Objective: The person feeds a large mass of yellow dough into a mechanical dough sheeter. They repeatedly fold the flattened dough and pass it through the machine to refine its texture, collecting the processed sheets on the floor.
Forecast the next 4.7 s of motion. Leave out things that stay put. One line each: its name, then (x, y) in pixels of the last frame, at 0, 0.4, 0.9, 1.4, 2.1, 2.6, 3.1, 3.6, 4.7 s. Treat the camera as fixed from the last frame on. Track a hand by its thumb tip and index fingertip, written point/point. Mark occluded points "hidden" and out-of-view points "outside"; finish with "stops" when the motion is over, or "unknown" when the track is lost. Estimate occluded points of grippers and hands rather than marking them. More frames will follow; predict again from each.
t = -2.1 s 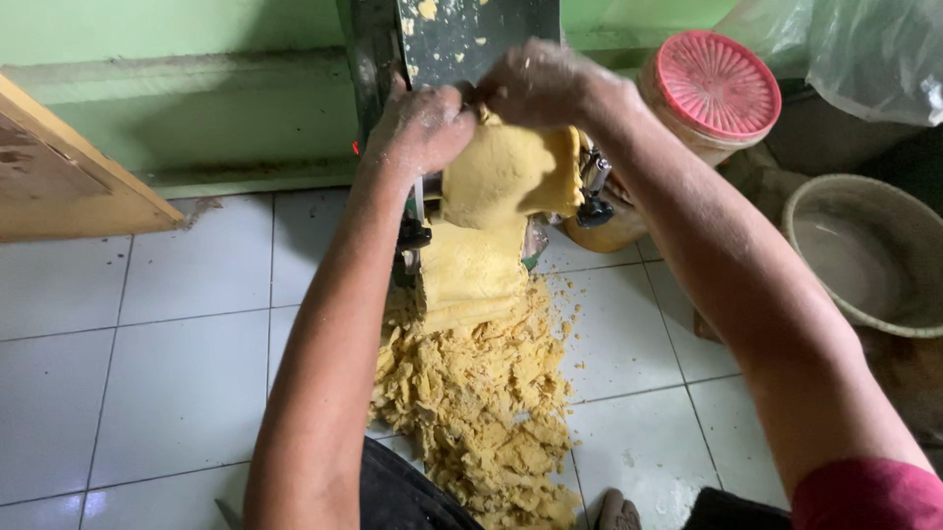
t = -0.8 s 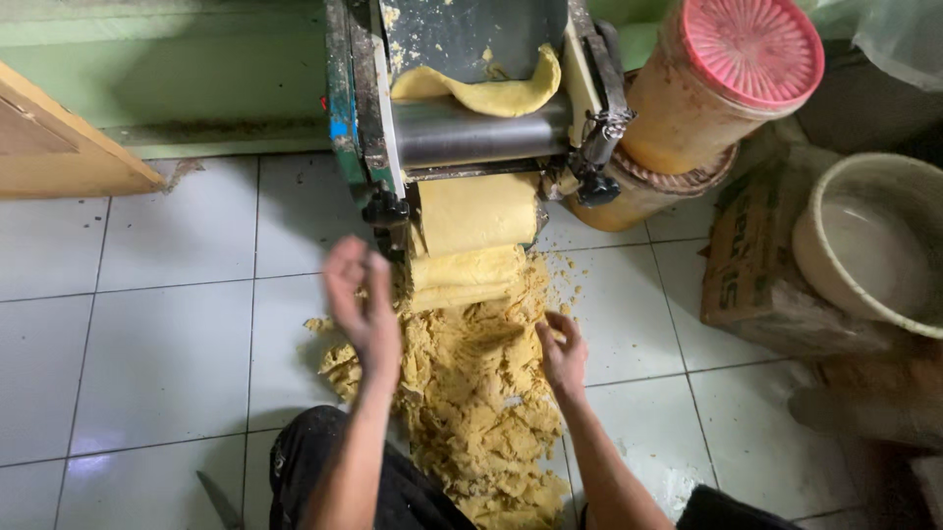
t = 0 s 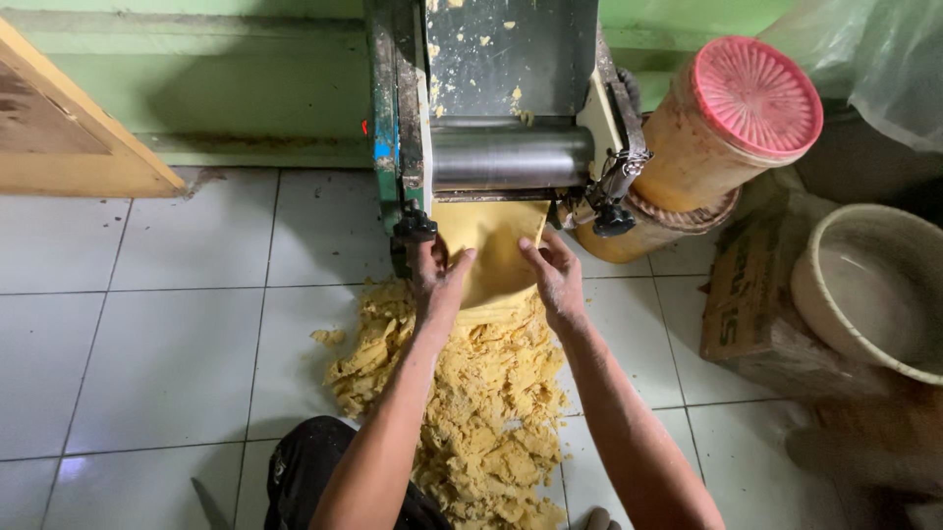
yellow dough sheet: (489, 253) (501, 297) (501, 271) (527, 234) stops
clump of yellow dough scraps: hidden hidden hidden hidden (479, 476) (587, 283) (530, 63) stops
left hand: (465, 253)/(434, 237) (476, 309)/(481, 279) (469, 171)/(475, 157) unknown
right hand: (524, 249)/(524, 237) (534, 304)/(532, 273) (546, 183)/(554, 168) unknown

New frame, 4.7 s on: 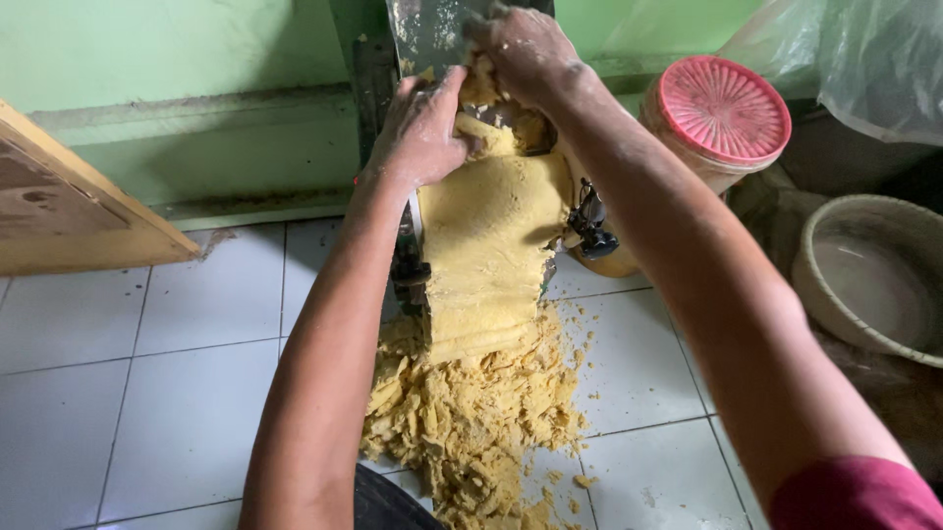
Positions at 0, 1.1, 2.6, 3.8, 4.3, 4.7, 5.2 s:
clump of yellow dough scraps: (489, 103) (482, 93) (507, 124) hidden hidden hidden hidden
clump of yellow dough scraps: hidden hidden hidden (515, 388) (554, 355) (483, 80) (483, 103)
left hand: (480, 139)/(463, 73) (468, 139)/(459, 131) (479, 134)/(477, 142) unknown
right hand: (486, 65)/(471, 46) (491, 66)/(497, 32) (521, 130)/(496, 114) (516, 410)/(512, 359) (525, 346)/(509, 319) (471, 44)/outside (484, 124)/(475, 48)

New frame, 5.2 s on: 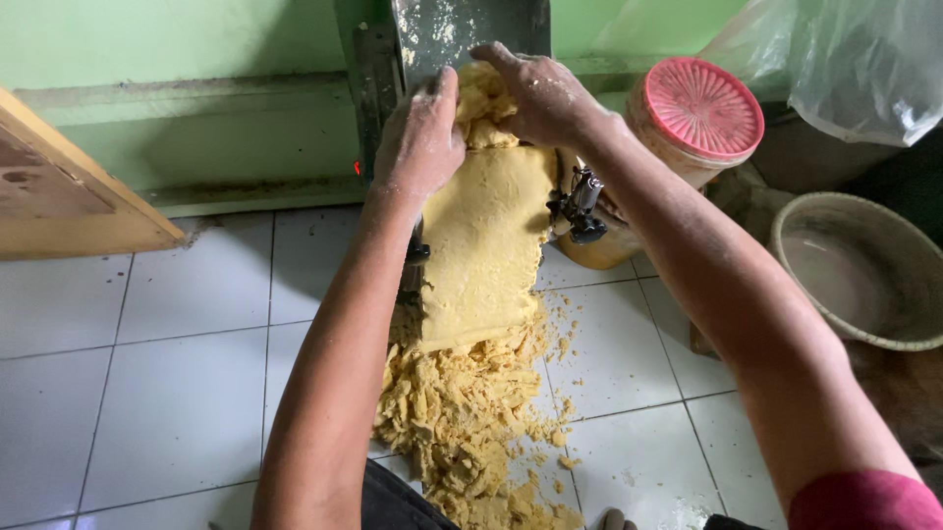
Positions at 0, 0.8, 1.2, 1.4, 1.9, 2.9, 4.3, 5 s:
yellow dough sheet: (483, 238) (483, 238) (483, 238) (483, 238) (483, 238) (459, 295) (481, 271) (469, 210)
clump of yellow dough scraps: (483, 106) (480, 111) (485, 119) (481, 115) (482, 95) (496, 94) (462, 38) (462, 38)
left hand: (448, 127)/(445, 72) (461, 124)/(452, 88) (454, 130)/(453, 95) (455, 126)/(454, 82) (449, 82)/(444, 56) (460, 98)/(458, 86) (450, 164)/(464, 128) (415, 239)/(375, 217)
right hand: (484, 126)/(477, 53) (488, 108)/(464, 69) (502, 134)/(478, 98) (502, 113)/(475, 72) (560, 218)/(584, 191) (482, 325)/(484, 326) (503, 167)/(496, 131) (503, 248)/(513, 217)

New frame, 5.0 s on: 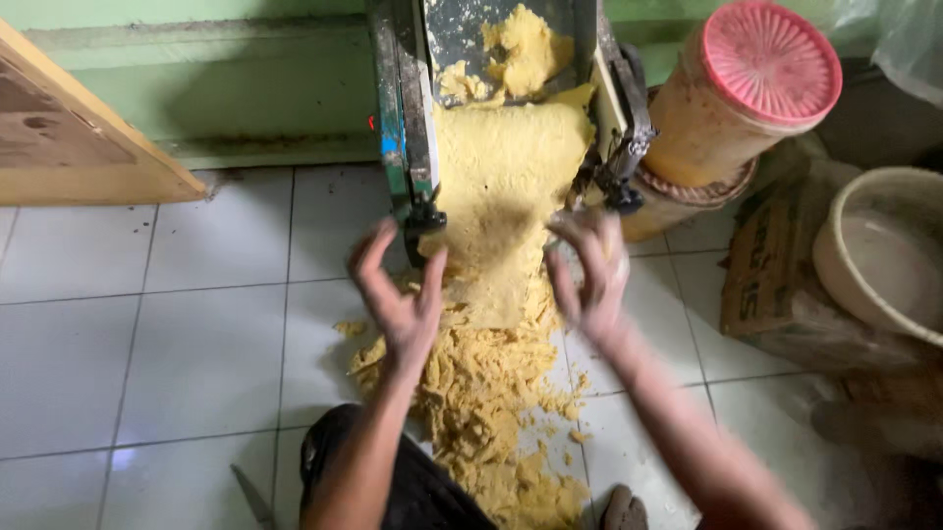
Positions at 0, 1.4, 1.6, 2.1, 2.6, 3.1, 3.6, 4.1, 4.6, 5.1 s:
yellow dough sheet: (501, 206) (501, 206) (482, 277) (493, 249) (487, 260) (496, 271) (506, 211) (496, 199) (486, 265) (489, 275)
left hand: (444, 236)/(404, 215) (437, 339)/(419, 323) (444, 288)/(429, 269) (463, 228)/(428, 224) (459, 251)/(443, 254) (481, 279)/(481, 253) (470, 120)/(474, 108) (481, 87)/(471, 80) (449, 273)/(413, 258) (470, 267)/(427, 250)
right hand: (535, 248)/(547, 215) (566, 285)/(563, 274) (542, 314)/(541, 305) (518, 233)/(545, 203) (512, 250)/(519, 240) (531, 283)/(533, 243) (552, 134)/(542, 119) (541, 165)/(544, 150) (497, 287)/(519, 253) (507, 332)/(501, 320)

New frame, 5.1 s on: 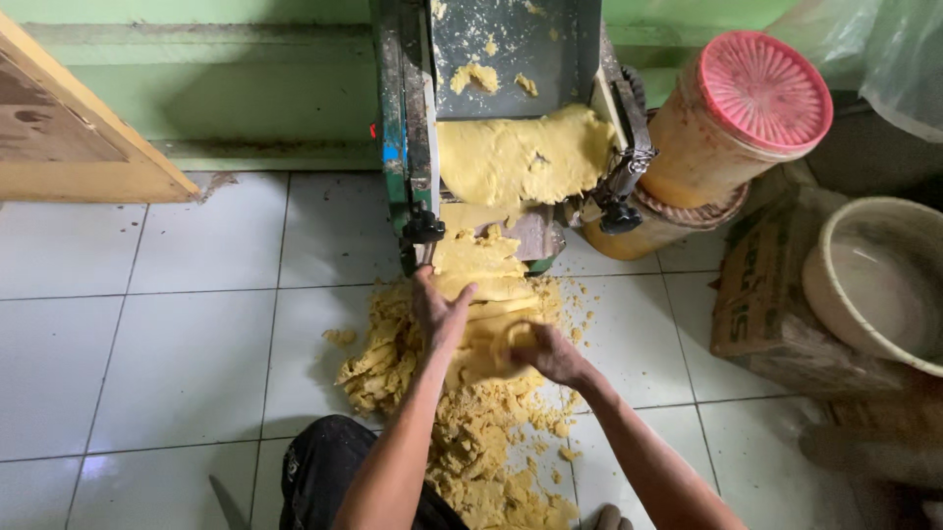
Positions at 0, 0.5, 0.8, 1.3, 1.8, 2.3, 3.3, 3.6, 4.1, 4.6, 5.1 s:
yellow dough sheet: (491, 294) (485, 313) (485, 313) (485, 292) (496, 324) (511, 252) (496, 230) (486, 261) (478, 294) (478, 297) (443, 321)
left hand: (472, 285)/(428, 266) (474, 296)/(431, 282) (485, 328)/(482, 307) (459, 355)/(467, 338) (476, 312)/(484, 292) (497, 144)/(514, 117) (417, 332)/(397, 311) (412, 322)/(403, 306) (408, 338)/(404, 331) (418, 359)/(417, 353) (403, 361)/(408, 362)
right hand: (508, 355)/(502, 342) (518, 314)/(517, 312) (496, 242)/(485, 218) (490, 336)/(486, 333) (519, 323)/(513, 300) (571, 172)/(552, 132) (585, 319)/(578, 317) (547, 308)/(539, 300) (511, 329)/(505, 320) (506, 351)/(500, 339) (548, 334)/(546, 324)

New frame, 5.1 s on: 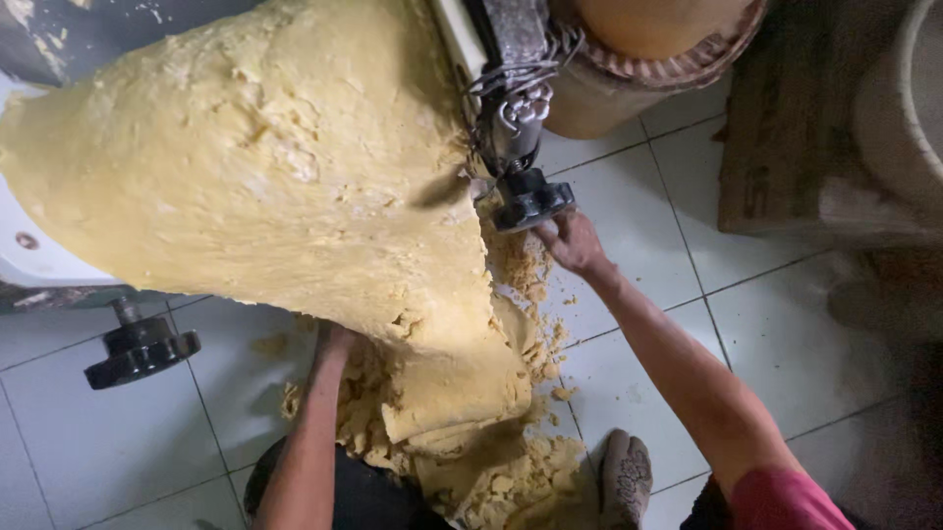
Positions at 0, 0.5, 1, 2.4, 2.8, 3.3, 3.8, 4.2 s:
yellow dough sheet: (383, 250) (395, 200) (371, 196) (327, 432) stops
large lump of yellow dough: hidden hidden (338, 342) (334, 336) (270, 413) hidden hidden hidden
left hand: (357, 300)/(366, 295) (397, 318)/(411, 314) (444, 332)/(440, 300) (347, 356)/(306, 323) (325, 457)/(250, 363) unknown
right hand: (529, 233)/(525, 216) (516, 281)/(512, 252) (508, 320)/(501, 319) (510, 460)/(489, 435) (448, 454)/(407, 290) unknown

